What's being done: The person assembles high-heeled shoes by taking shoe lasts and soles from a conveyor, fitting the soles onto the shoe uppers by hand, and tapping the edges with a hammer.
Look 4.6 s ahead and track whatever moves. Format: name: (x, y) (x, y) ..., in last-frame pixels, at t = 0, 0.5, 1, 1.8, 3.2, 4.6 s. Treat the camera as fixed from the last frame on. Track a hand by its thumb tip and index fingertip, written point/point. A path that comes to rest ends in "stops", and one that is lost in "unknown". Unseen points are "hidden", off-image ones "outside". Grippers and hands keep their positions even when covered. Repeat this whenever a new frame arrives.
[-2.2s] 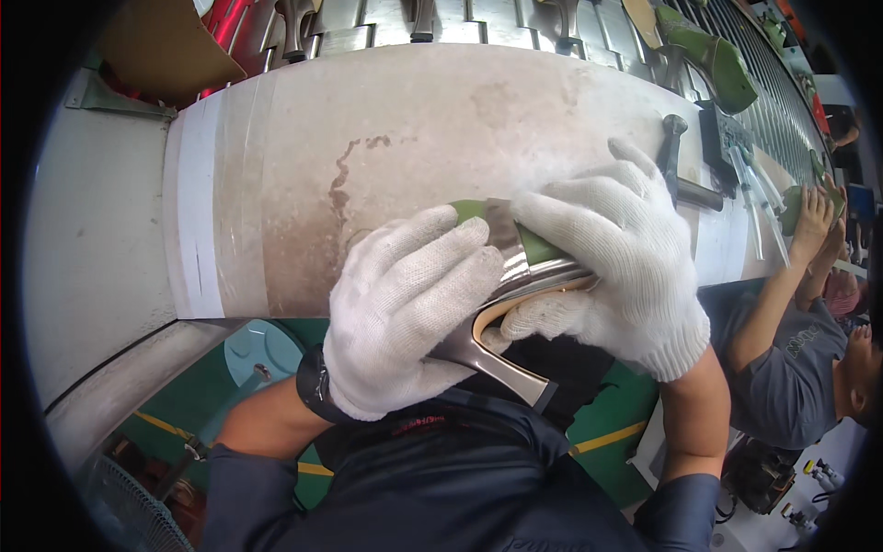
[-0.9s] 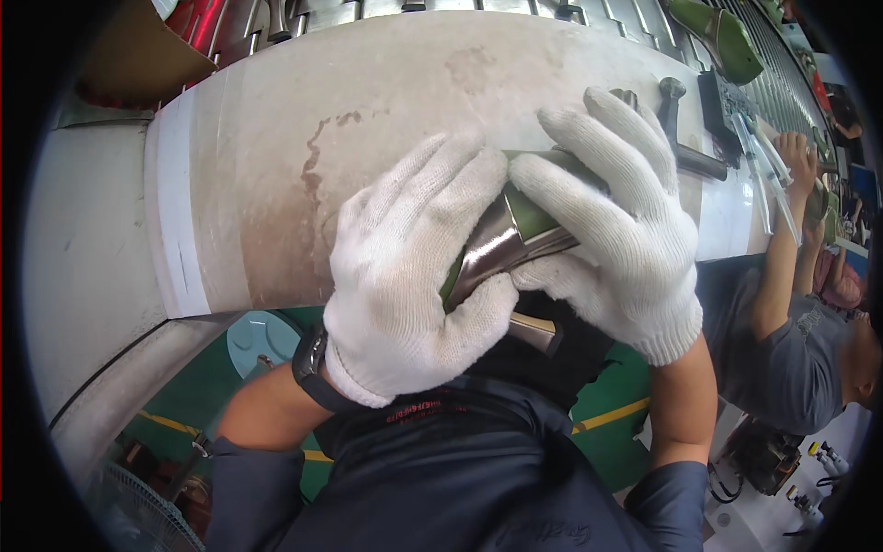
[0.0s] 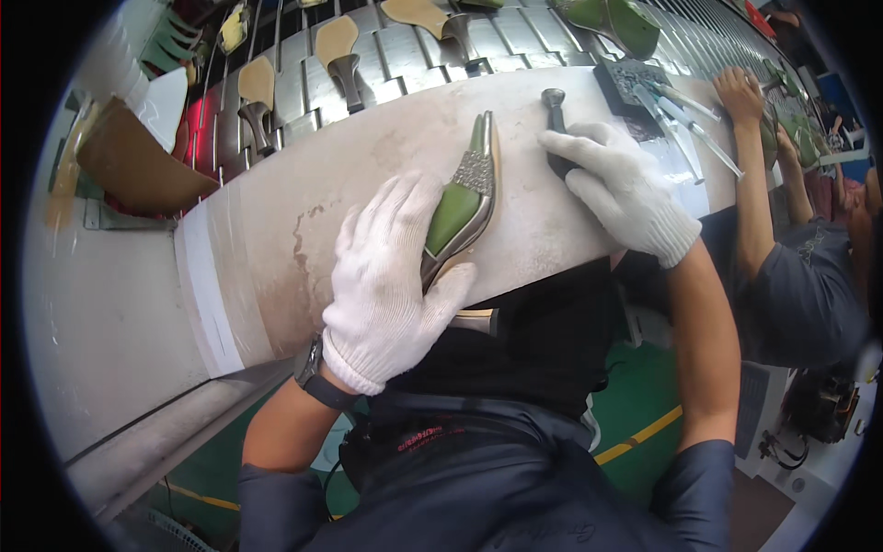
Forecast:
silver high-heeled shoe on green last: (458, 221) (466, 207) (475, 192) (469, 211) (427, 233) (351, 284)
black cobbler's hammer: (560, 141) (600, 220) (558, 146) (532, 243) (516, 304) (610, 473)
left hand: (442, 260)/(426, 172) (451, 252)/(454, 145) (466, 265)/(470, 173) (460, 259)/(456, 163) (431, 303)/(417, 176) (501, 336)/(498, 247)
right hand: (583, 170)/(553, 136) (547, 242)/(549, 200) (534, 201)/(522, 168) (503, 271)/(503, 226) (466, 325)/(456, 288) (570, 437)/(583, 291)

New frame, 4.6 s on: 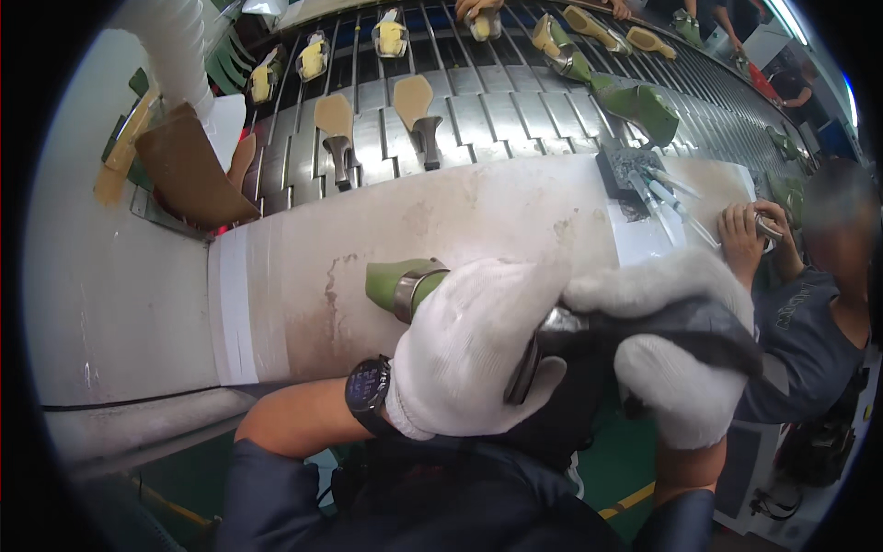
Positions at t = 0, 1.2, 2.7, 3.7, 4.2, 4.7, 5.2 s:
silver high-heeled shoe on green last: (435, 297) (402, 289) (412, 302) (390, 296) (340, 270) (555, 81) (529, 77)
black cobbler's hammer: (648, 331) (503, 384) (445, 235) (498, 346) (510, 254) stops
left hand: (541, 353)/(554, 273) (443, 353)/(441, 331) (471, 378)/(457, 369) (438, 357)/(427, 344) (213, 305)/(264, 248) (444, 261)/(444, 221) (431, 258)/(433, 229)
right hand: (617, 361)/(612, 289) (472, 395)/(465, 364) (418, 249)/(430, 246) (466, 362)/(467, 326) (516, 286)/(472, 268) (555, 81)/(573, 78) (477, 115)/(498, 72)

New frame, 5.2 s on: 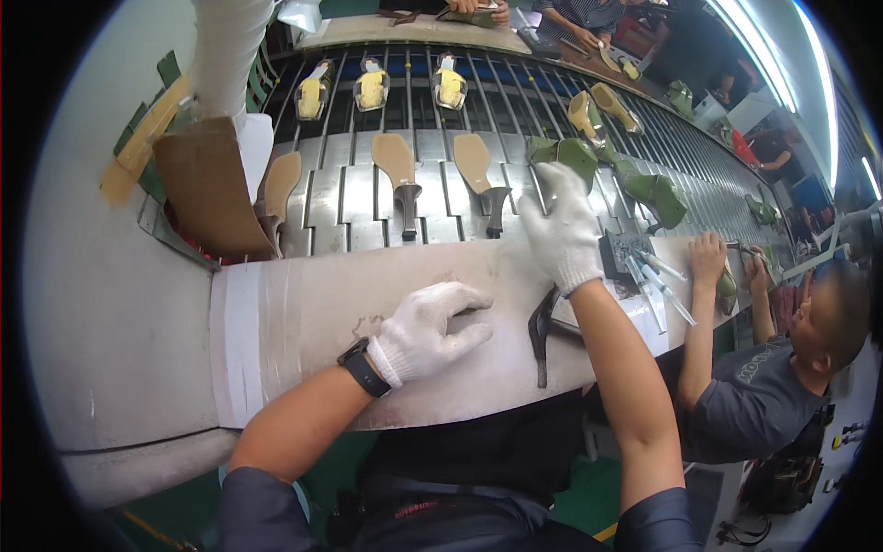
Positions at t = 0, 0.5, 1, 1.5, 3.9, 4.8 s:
tan sole with silver heel: (479, 177) (510, 189) (533, 260) (462, 287) stops
green last with strapped upper: (448, 84) (448, 84) (448, 84) (438, 75) (347, 331) (347, 331)
left hand: (484, 326)/(485, 299) (474, 332)/(477, 303) (477, 140)/(436, 102) (451, 94)/(414, 63) outside (372, 547)/(389, 533)
right hand: (526, 196)/(549, 159) (532, 205)/(529, 209) (566, 266)/(549, 245) (532, 307)/(527, 267) (464, 518)/(466, 510) (467, 506)/(475, 495)

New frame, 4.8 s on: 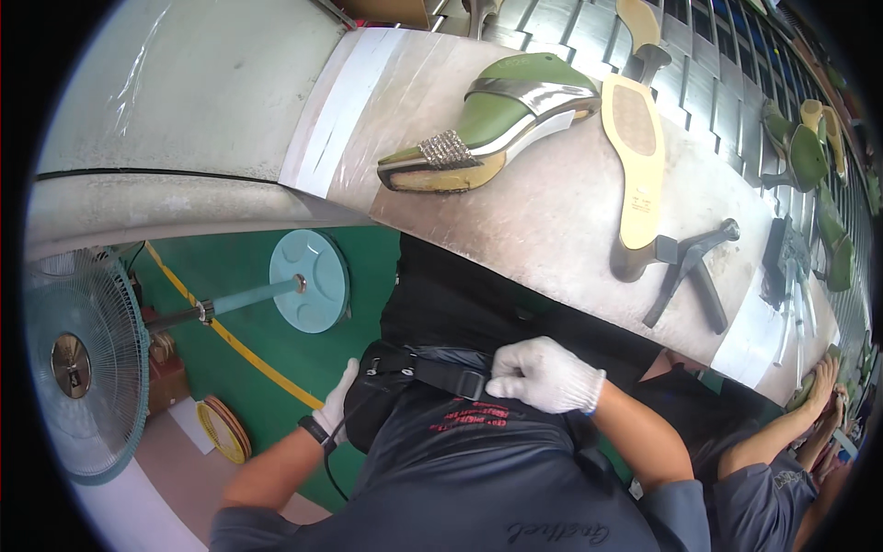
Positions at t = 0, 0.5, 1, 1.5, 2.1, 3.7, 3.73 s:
green last with strapped upper: (490, 127) (490, 127) (490, 127) (490, 127) (490, 127) (470, 110) (474, 110)
left hand: (377, 373)/(402, 369) (362, 341)/(382, 350) (392, 384)/(400, 360) (396, 375)/(406, 356) (389, 318)/(396, 319) (384, 56)/(404, 3) (393, 46)/outside
right hand: (491, 389)/(506, 384) (526, 399)/(534, 396) (565, 467)/(568, 443) (559, 466)/(560, 444) (551, 460)/(553, 449) (610, 214)/(626, 207) (617, 223)/(645, 204)

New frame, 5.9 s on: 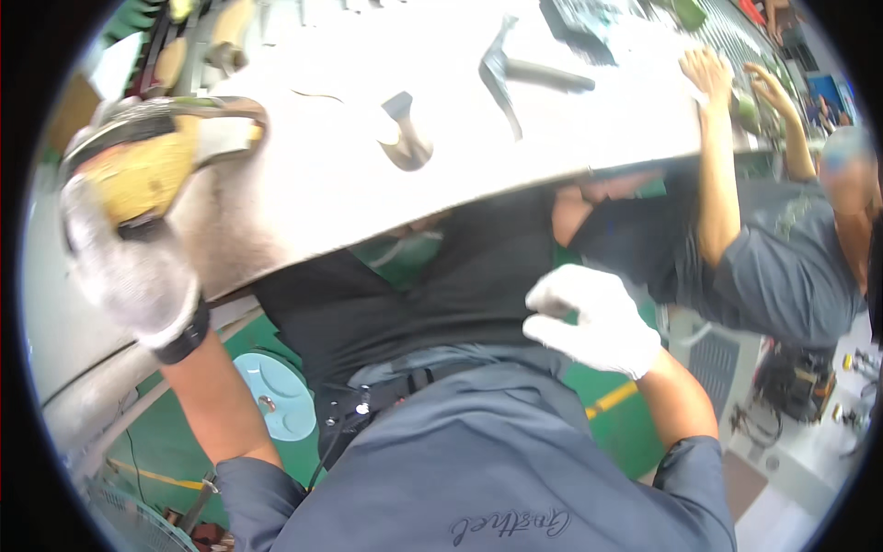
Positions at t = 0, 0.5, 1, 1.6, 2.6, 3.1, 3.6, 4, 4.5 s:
tan sole with silver heel: (386, 117) (361, 87) (472, 228) (360, 260) (311, 306) (303, 293) (342, 99) (325, 98) (233, 316)
green last with strapped upper: (159, 155) (276, 138) (312, 124) (354, 149) (402, 170) (394, 152) (387, 136) (399, 170) (357, 209)
left hand: (71, 179)/(87, 134) (106, 112)/(133, 67) (102, 108)/(144, 55) (88, 297)/(188, 117) (55, 308)/(182, 167) (105, 141)/(190, 120) (143, 30)/outside (155, 85)/outside (83, 294)/(113, 257)
right hand: (537, 325)/(542, 300) (394, 124)/(402, 102) (464, 258)/(442, 242) (321, 308)/(301, 315) (321, 332)/(310, 339) (284, 317)/(299, 337) (306, 66)/(291, 110) (290, 89)/(286, 114) (261, 363)/(267, 335)

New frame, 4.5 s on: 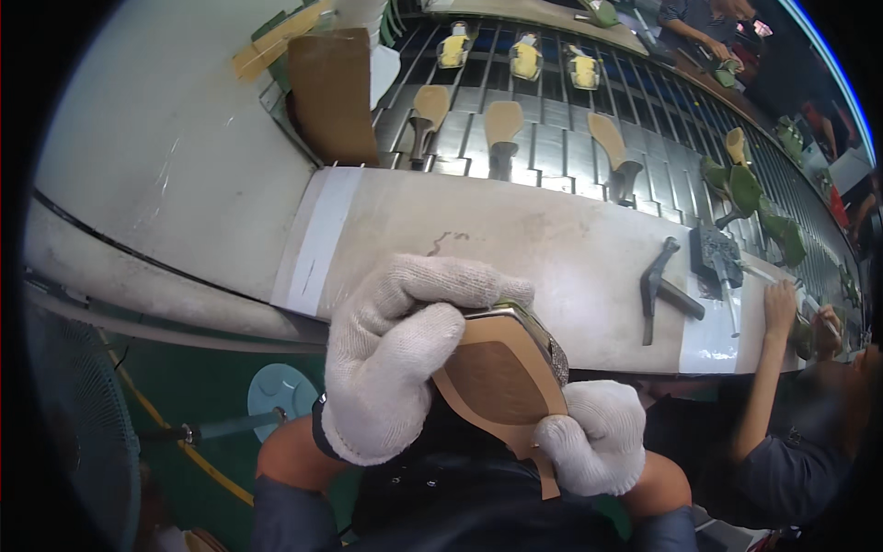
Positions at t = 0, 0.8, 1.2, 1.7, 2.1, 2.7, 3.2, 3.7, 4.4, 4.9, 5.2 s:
tan sole with silver heel: (504, 386) (439, 337) (484, 320) (491, 308) (518, 327) (440, 355) (429, 347) (477, 306) (484, 311) stops
green last with strapped upper: (531, 338) (474, 289) (492, 265) (498, 251) (492, 282) (423, 302) (418, 296) (445, 308) (455, 321) (458, 331) (456, 329)
left hand: (449, 297)/(476, 290) (432, 305)/(414, 278) (466, 325)/(475, 279) (491, 301)/(487, 271) (541, 222)/(535, 191) (381, 265)/(457, 276) (362, 275)/(457, 276) (445, 167)/(481, 194) (474, 201)/(501, 201) (481, 262)/(486, 203) (477, 251)/(486, 199)
right hand: (523, 428)/(521, 410) (491, 351)/(507, 346) (535, 318)/(529, 293) (530, 306)/(534, 286) (600, 295)/(604, 261) (483, 390)/(441, 333) (468, 374)/(432, 324) (455, 243)/(467, 215) (476, 240)/(484, 224) (483, 276)/(496, 289) (463, 279)/(478, 243)

